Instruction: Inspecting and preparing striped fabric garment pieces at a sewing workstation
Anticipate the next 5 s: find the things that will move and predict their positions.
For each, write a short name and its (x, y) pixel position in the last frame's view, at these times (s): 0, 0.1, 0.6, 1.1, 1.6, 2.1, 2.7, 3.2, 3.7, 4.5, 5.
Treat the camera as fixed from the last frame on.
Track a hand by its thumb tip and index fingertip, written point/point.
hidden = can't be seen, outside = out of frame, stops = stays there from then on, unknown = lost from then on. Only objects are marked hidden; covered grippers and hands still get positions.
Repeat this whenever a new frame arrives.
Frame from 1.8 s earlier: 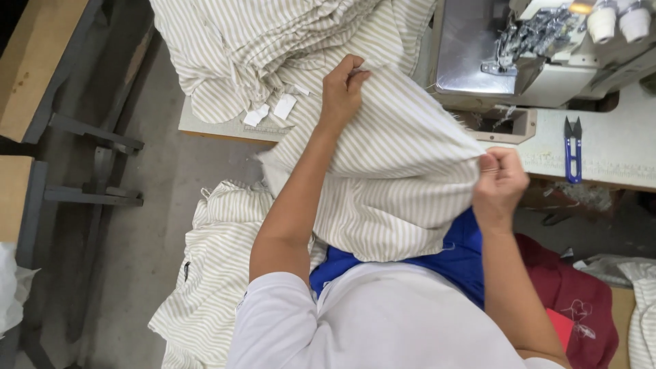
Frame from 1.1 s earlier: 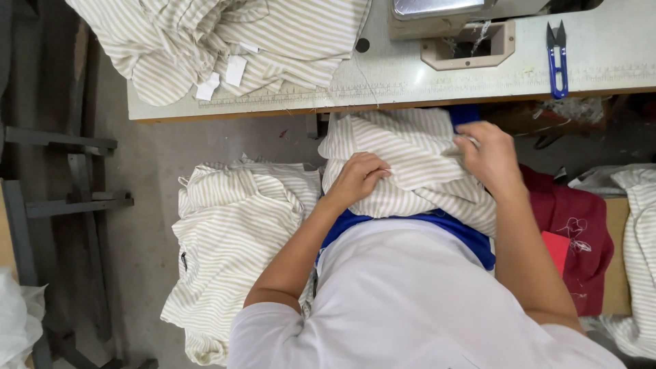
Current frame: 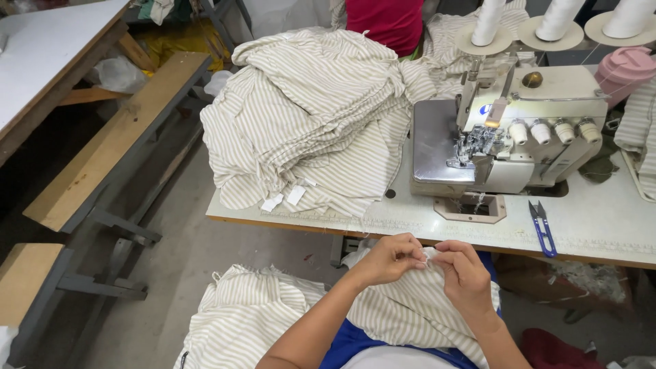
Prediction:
beige and white striped garment: (422, 305) (423, 305) (432, 305) (417, 283) (441, 240) (436, 255) (435, 255) (441, 262) (433, 261) stops
left hand: (424, 265)/(423, 266) (423, 263)/(423, 265) (438, 259)/(444, 257) (393, 184)/(399, 180) (463, 86)/(462, 86) (451, 175)/(454, 174) (454, 189)/(458, 189) (455, 190)/(468, 180) (453, 197)/(452, 187) (457, 202)/(458, 205) (452, 198)/(453, 204)
right hand: (441, 256)/(436, 260) (436, 255)/(434, 256) (449, 247)/(457, 250) (426, 301)/(436, 304) (518, 308)/(530, 316) (477, 188)/(471, 179) (457, 182)/(459, 181) (460, 191)/(461, 192) (460, 189)/(463, 195) (449, 201)/(454, 189) (459, 200)/(458, 200)

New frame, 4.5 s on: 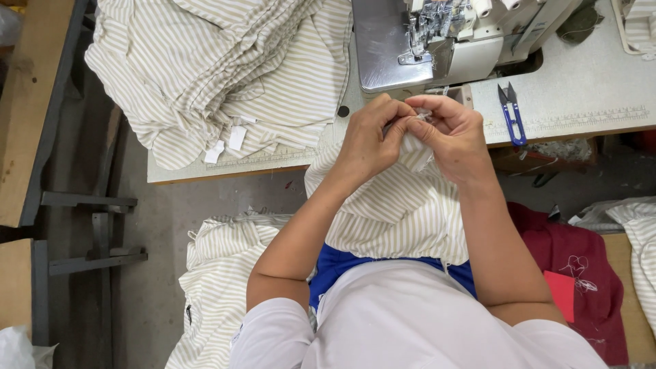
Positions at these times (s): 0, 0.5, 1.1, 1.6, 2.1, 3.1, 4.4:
beige and white striped garment: (395, 197) (398, 193) (392, 167) (391, 160) (399, 170) (396, 154) (367, 135)
left hand: (413, 116)/(415, 120) (409, 110)/(411, 117) (400, 57)/(399, 65) (395, 45)/(394, 53) (407, 84)/(420, 75) (386, 49)/(398, 50) (320, 101)/(297, 80)
right hand: (404, 118)/(408, 99) (417, 111)/(416, 111) (432, 58)/(433, 68) (429, 45)/(427, 56) (426, 110)/(424, 113) (419, 98)/(414, 103) (421, 118)/(420, 125)

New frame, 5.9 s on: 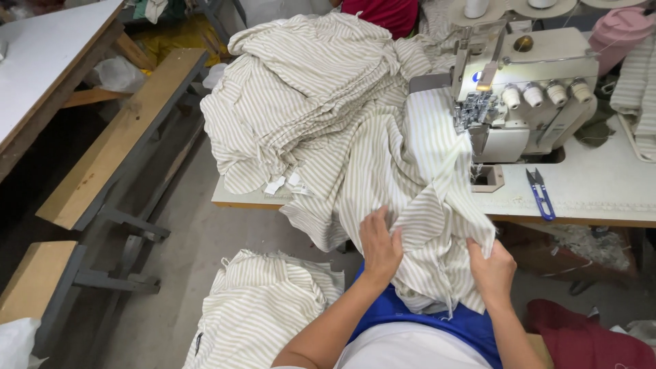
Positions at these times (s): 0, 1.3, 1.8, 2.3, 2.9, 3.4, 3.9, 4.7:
beige and white striped garment: (405, 195) (414, 204) (414, 195) (414, 190) (415, 199) (412, 195) (407, 182) (410, 187)
left hand: (400, 229)/(387, 208) (370, 206)/(375, 210) (434, 235)/(441, 225) (429, 209)/(416, 203) (399, 183)/(397, 186) (448, 214)/(447, 205) (442, 185)/(437, 185) (455, 197)/(456, 195)
right hand: (467, 240)/(480, 254) (476, 260)/(482, 269) (446, 230)/(447, 231) (423, 214)/(428, 213) (438, 227)/(442, 231) (437, 235)/(437, 236) (438, 193)/(439, 180) (446, 210)/(450, 222)

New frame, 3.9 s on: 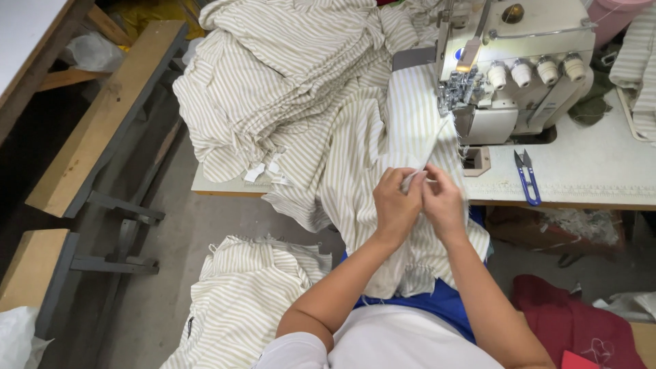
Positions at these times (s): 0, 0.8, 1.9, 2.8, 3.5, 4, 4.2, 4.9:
beige and white striped garment: (387, 169) (392, 174) (389, 179) (394, 177) (394, 156) (389, 156) stops
left hand: (422, 173)/(417, 174) (436, 185)/(437, 184) (428, 206)/(434, 199) (421, 150)/(430, 133) (419, 83)/(430, 77) (438, 142)/(448, 123) (444, 144)/(450, 123) (435, 132)/(439, 127)
right hand: (420, 179)/(423, 165) (430, 196)/(432, 209) (432, 212)/(428, 208) (437, 201)/(457, 224) (439, 152)/(451, 175) (443, 147)/(454, 168) (445, 150)/(438, 163) (445, 135)/(454, 158)

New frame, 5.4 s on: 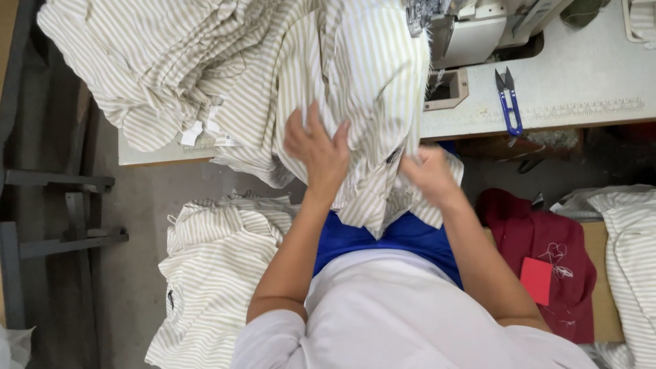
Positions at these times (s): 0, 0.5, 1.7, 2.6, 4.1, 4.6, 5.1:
beige and white striped garment: (359, 108) (361, 130) (365, 119) (356, 112) (363, 111) stops
left hand: (345, 122)/(316, 103) (301, 77)/(294, 78) (409, 169)/(406, 169) (416, 80)/(422, 60) (376, 121)/(383, 112) (385, 100)/(390, 92) (374, 100)/(379, 93)
right hand: (401, 162)/(404, 170) (370, 234)/(369, 228) (427, 92)/(419, 97) (422, 81)/(420, 82) (415, 91)/(422, 92) stops

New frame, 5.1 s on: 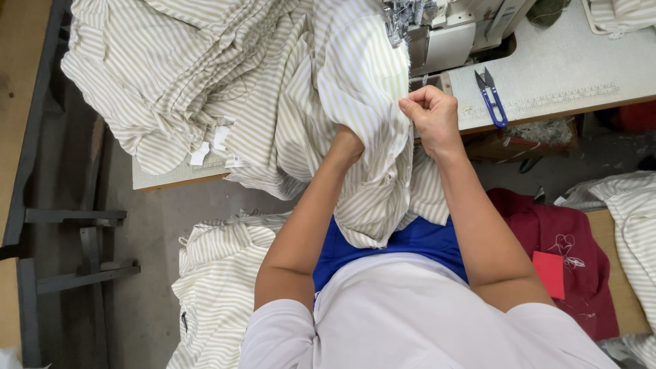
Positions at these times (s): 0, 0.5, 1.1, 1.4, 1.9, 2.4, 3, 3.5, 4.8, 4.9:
beige and white striped garment: (357, 118) (357, 117) (360, 120) (350, 120) (350, 118) (351, 112) (348, 106) (348, 105) (352, 130) (350, 131)
left hand: (364, 108)/(368, 102) (359, 98)/(363, 93) (333, 65)/(339, 62) (404, 81)/(407, 59) (397, 76)/(399, 72) (388, 71)/(393, 67) (389, 62)/(390, 61) (386, 51)/(385, 54) (389, 169)/(387, 168) (388, 166)/(382, 163)
right hand: (398, 97)/(404, 99) (400, 97)/(403, 98) (405, 99)/(409, 105) (405, 97)/(405, 105) (403, 91)/(405, 95) (403, 84)/(406, 85) (402, 76)/(408, 77) (400, 67)/(411, 70) (422, 170)/(419, 160) (413, 170)/(418, 155)

